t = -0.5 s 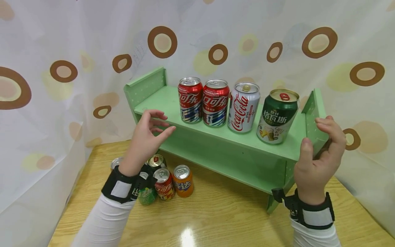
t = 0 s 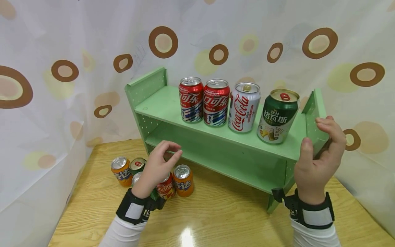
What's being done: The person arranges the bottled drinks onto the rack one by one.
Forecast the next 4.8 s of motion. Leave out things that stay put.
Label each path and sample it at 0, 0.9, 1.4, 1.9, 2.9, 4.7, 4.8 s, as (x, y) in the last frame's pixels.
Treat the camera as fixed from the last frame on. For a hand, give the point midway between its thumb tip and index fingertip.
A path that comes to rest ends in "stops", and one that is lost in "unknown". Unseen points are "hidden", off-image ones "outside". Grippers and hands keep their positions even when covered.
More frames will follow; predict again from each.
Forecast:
orange Fanta can: (183, 181) (183, 181) (183, 181) (187, 181) (189, 182) (170, 151) (168, 148)
left hand: (187, 149) (200, 164) (200, 171) (198, 174) (199, 178) (178, 150) (176, 147)

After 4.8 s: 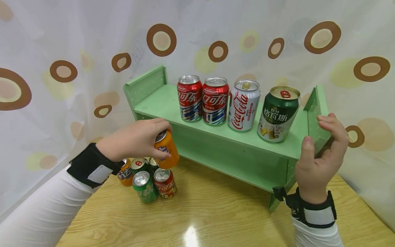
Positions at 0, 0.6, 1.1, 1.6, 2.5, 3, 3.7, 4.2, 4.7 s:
orange Fanta can: (165, 149) (158, 135) (159, 117) (159, 109) (164, 102) (166, 100) (168, 97) stops
left hand: (176, 146) (169, 131) (169, 113) (170, 106) (175, 94) (177, 91) (178, 86) (174, 96) (173, 98)

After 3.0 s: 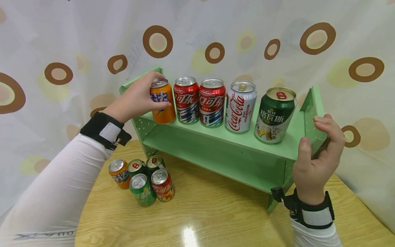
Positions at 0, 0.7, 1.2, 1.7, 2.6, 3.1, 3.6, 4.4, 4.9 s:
left hand: (173, 93) (174, 88) (170, 98) (170, 100) (170, 98) (170, 98) (167, 104) (139, 144) (140, 169)

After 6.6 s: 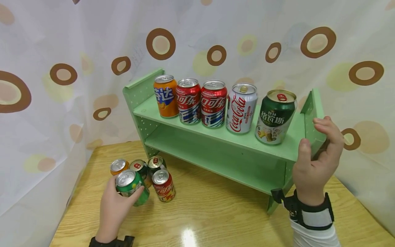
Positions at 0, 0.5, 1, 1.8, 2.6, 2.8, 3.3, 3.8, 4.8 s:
green Sprite can: (133, 187) (139, 174) (163, 163) (182, 157) (187, 154) (188, 153) (190, 151) (192, 149) (212, 150)
left hand: (141, 178) (148, 165) (170, 155) (189, 150) (194, 147) (195, 147) (197, 146) (199, 145) (216, 147)

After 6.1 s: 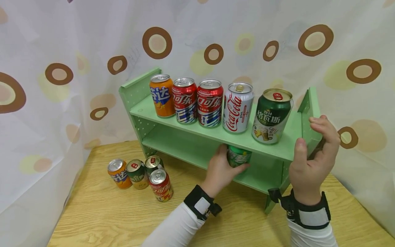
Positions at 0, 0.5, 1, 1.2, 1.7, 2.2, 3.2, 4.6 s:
green Sprite can: (239, 156) (249, 158) (254, 160) (254, 160) (254, 163) stops
left hand: (243, 154) (252, 157) (257, 157) (257, 157) (250, 157) (206, 157) (163, 172) (168, 179)

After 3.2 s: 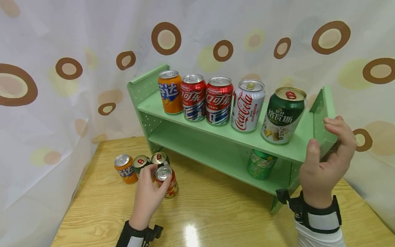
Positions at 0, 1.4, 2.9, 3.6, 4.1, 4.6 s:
red and yellow Coca-Cola can: (167, 182) (167, 181) (185, 168) (197, 157) (203, 155) (207, 152)
left hand: (169, 169) (173, 176) (193, 163) (205, 154) (210, 150) (215, 147)

